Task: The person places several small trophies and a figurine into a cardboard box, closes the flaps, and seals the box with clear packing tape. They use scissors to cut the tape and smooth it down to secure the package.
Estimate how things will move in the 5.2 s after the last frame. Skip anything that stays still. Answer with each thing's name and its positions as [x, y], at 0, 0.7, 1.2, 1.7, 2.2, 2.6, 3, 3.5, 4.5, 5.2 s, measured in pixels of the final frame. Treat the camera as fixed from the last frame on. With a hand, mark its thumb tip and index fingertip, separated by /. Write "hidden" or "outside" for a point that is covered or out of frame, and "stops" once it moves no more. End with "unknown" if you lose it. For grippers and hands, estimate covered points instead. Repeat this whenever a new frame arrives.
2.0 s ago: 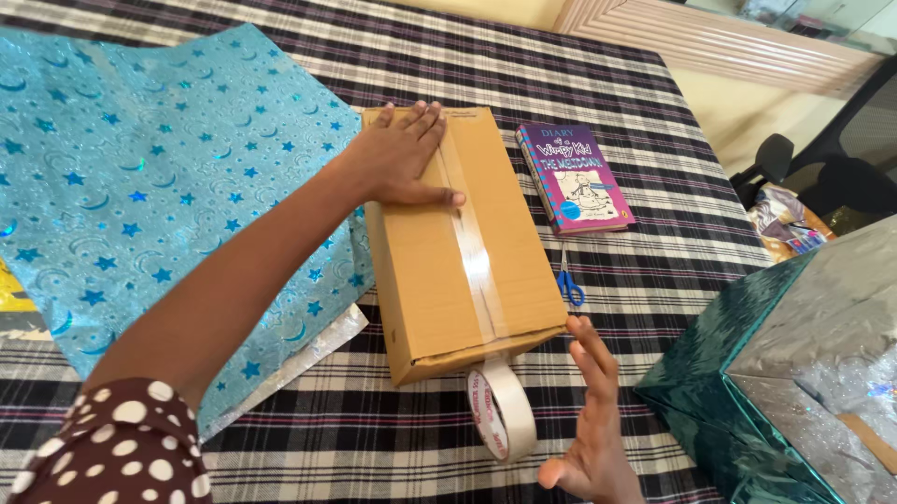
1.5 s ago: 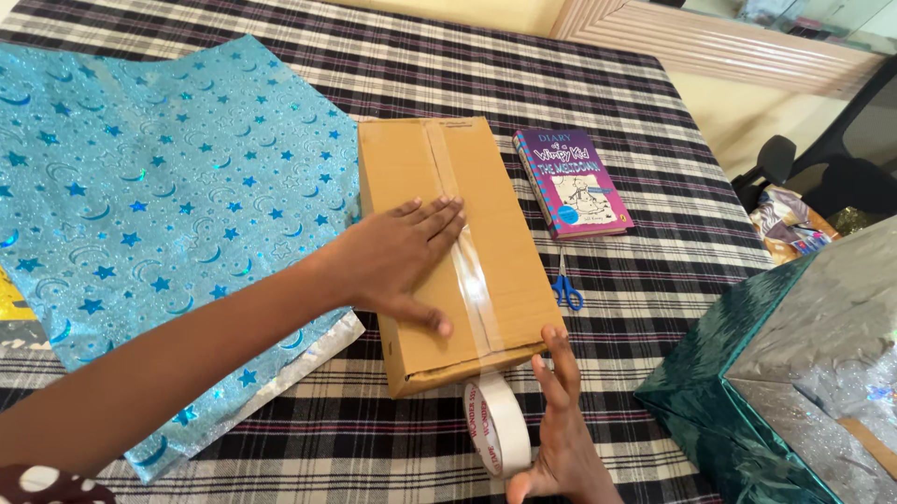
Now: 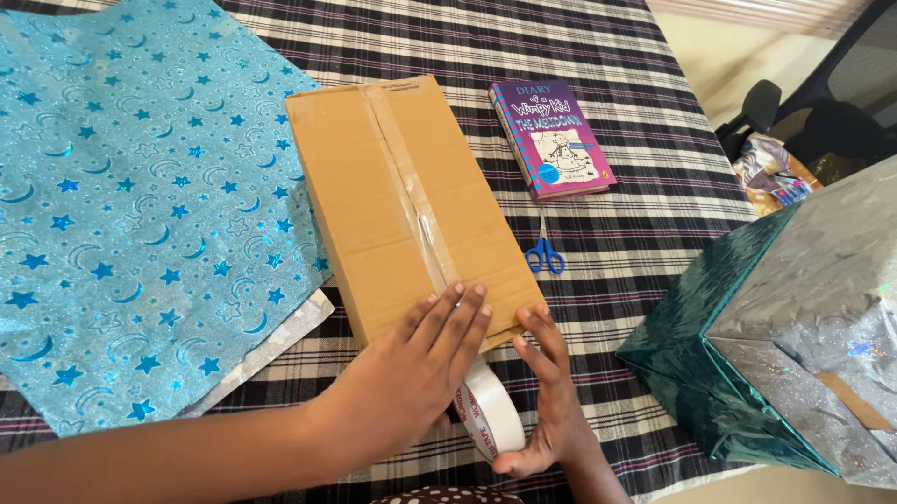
brown cardboard box: [409, 213] [415, 182] [411, 182] [399, 198] stops
roll of clear packing tape: [488, 412] [490, 355] [486, 357] [477, 353] [484, 376] [478, 349] [470, 345] [506, 365] [491, 349] [483, 357]
blue-handled scissors: [544, 249] [544, 249] [544, 249] [544, 249] [544, 249] [544, 249] [544, 249] [544, 249] [552, 250] [564, 270]
left hand: [449, 414]/[476, 304] [453, 319]/[485, 291] [451, 321]/[487, 292] [472, 297]/[471, 276] [476, 306]/[478, 276] [477, 303]/[474, 274] [465, 305]/[473, 272] [492, 359]/[494, 333] [476, 442]/[519, 406] [465, 479]/[517, 402]
right hand: [499, 468]/[519, 340] [484, 376]/[524, 355] [487, 373]/[495, 337] [468, 352]/[472, 319] [474, 379]/[479, 341] [466, 359]/[481, 314] [448, 353]/[475, 308] [543, 305]/[517, 299] [549, 263]/[567, 229] [571, 283]/[580, 256]

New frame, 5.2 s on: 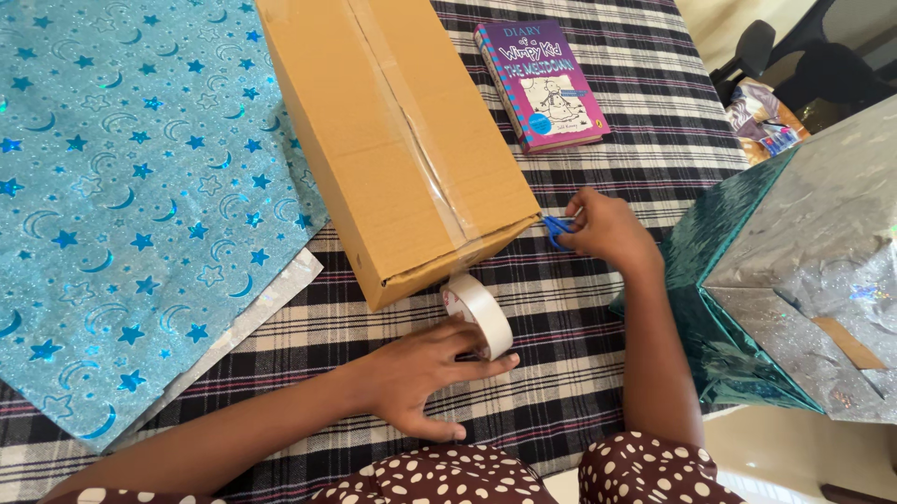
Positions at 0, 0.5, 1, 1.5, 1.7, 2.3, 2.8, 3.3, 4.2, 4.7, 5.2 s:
roll of clear packing tape: [476, 316] [475, 320] [472, 322] [477, 330] [478, 330] [475, 331] [477, 333] stops
blue-handled scissors: [556, 228] [597, 298] [550, 288] [526, 279] [526, 278] [522, 278] [523, 278] [534, 277] [518, 281] [517, 283] [514, 287]
left hand: [459, 435]/[510, 360] [453, 444]/[510, 362] [455, 436]/[505, 364] [459, 450]/[510, 371] [459, 450]/[509, 372] [457, 454]/[508, 375] [458, 456]/[509, 378] stops
right hand: [563, 242]/[572, 214] [611, 317]/[603, 287] [569, 302]/[558, 277] [543, 291]/[529, 271] [540, 288]/[526, 267] [536, 284]/[524, 267] [537, 285]/[525, 267] [550, 291]/[539, 260] [533, 287]/[521, 265] [530, 288]/[519, 269] [529, 293]/[521, 270]

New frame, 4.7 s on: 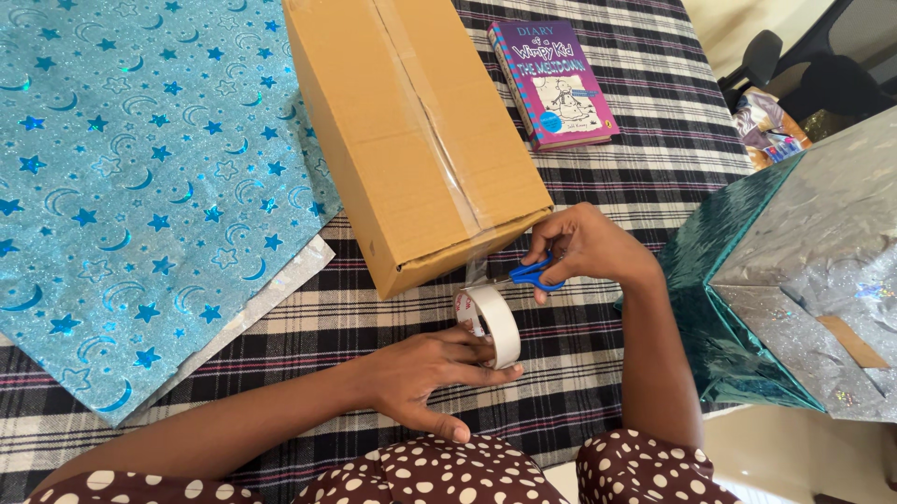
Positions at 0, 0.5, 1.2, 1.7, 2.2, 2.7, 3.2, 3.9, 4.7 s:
brown cardboard box: [411, 134] [411, 134] [411, 134] [411, 134] [411, 134] [411, 134] [413, 118] [432, 126] [435, 127]
roll of clear packing tape: [486, 326] [488, 329] [504, 355] [536, 343] [568, 267] stops
blue-handled scissors: [527, 276] [524, 280] [537, 293] [583, 269] [583, 210] stops
left hand: [461, 443]/[514, 372] [462, 442]/[513, 376] [477, 449]/[525, 408] [516, 388]/[551, 386] [556, 334]/[562, 318] [451, 285]/[471, 174] [465, 266]/[500, 194] [472, 272]/[483, 191] [475, 281]/[510, 159]
right hand: [539, 283]/[529, 263] [538, 288]/[531, 264] [545, 300]/[538, 282] [584, 283]/[595, 264] [583, 215]/[593, 210] [463, 282]/[471, 273] [473, 311]/[479, 307] [534, 325]/[567, 345] [538, 315]/[597, 351]

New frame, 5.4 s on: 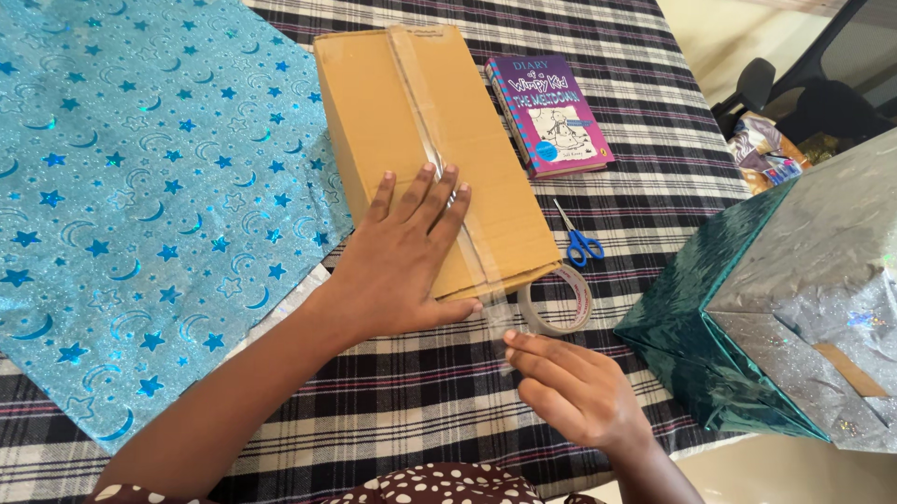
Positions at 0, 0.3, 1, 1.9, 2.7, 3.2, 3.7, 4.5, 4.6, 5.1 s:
brown cardboard box: [435, 162] [434, 166] [430, 163] [426, 159] [441, 166] [393, 207] [396, 226] [374, 224] stops
left hand: [475, 306]/[458, 186] [469, 312]/[457, 189] [484, 298]/[481, 211] [455, 272]/[491, 204] [402, 225]/[380, 147] [304, 210]/[331, 137] [331, 216]/[314, 100] [400, 276]/[418, 195] [402, 277]/[421, 196] [409, 277]/[421, 205]
right hand: [517, 382]/[534, 382] [507, 372]/[517, 370] [485, 325]/[496, 335] [505, 320]/[508, 322] [525, 244]/[518, 241] [392, 336]/[404, 313] [567, 106]/[577, 128] [535, 116]/[557, 95] [531, 120]/[557, 98] [527, 131]/[552, 112]

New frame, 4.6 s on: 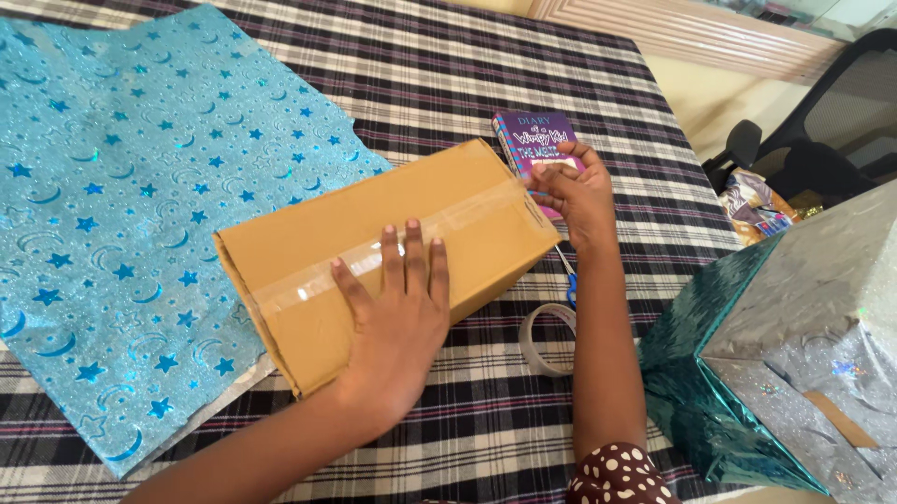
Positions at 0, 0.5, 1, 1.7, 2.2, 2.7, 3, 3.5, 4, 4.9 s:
brown cardboard box: [388, 259] [393, 261] [392, 259] [393, 261] [398, 270] [391, 273] [394, 272] [394, 272] [394, 272] [405, 272]
left hand: [413, 310]/[433, 234] [419, 310]/[433, 242] [422, 309]/[436, 241] [423, 308]/[448, 241] [393, 329]/[435, 269] [407, 310]/[389, 239] [407, 308]/[371, 266] [343, 272]/[327, 266] [263, 247]/[245, 262] [274, 233]/[257, 188]
right hand: [537, 166]/[561, 146] [532, 175]/[557, 158] [524, 179]/[520, 171] [534, 177]/[522, 179] [543, 245]/[556, 235] [471, 271]/[451, 235] [459, 276]/[444, 241] [530, 239]/[528, 203] [541, 250]/[535, 221] [549, 240]/[536, 224]

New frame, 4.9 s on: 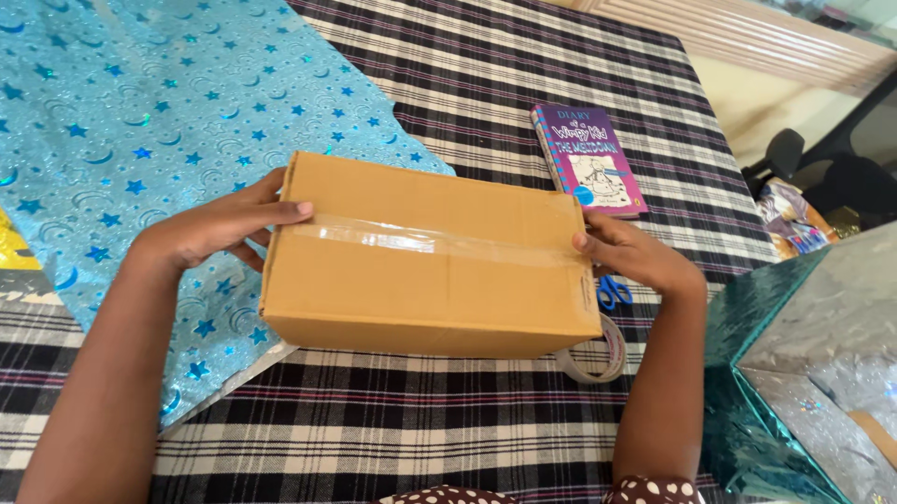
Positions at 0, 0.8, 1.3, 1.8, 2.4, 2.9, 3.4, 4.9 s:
left hand: [311, 208]/[293, 165] [499, 277]/[512, 195] [571, 223]/[579, 220] [575, 229]/[581, 229] [578, 222]/[569, 222] [587, 218]/[577, 228] [586, 223]/[568, 231] [571, 231]/[562, 231]
right hand: [578, 236]/[565, 219] [601, 237]/[596, 247] [596, 245]/[594, 255] [598, 243]/[592, 252] [590, 238]/[586, 250] [595, 238]/[588, 250] [588, 248]/[577, 256] [595, 244]/[598, 260]

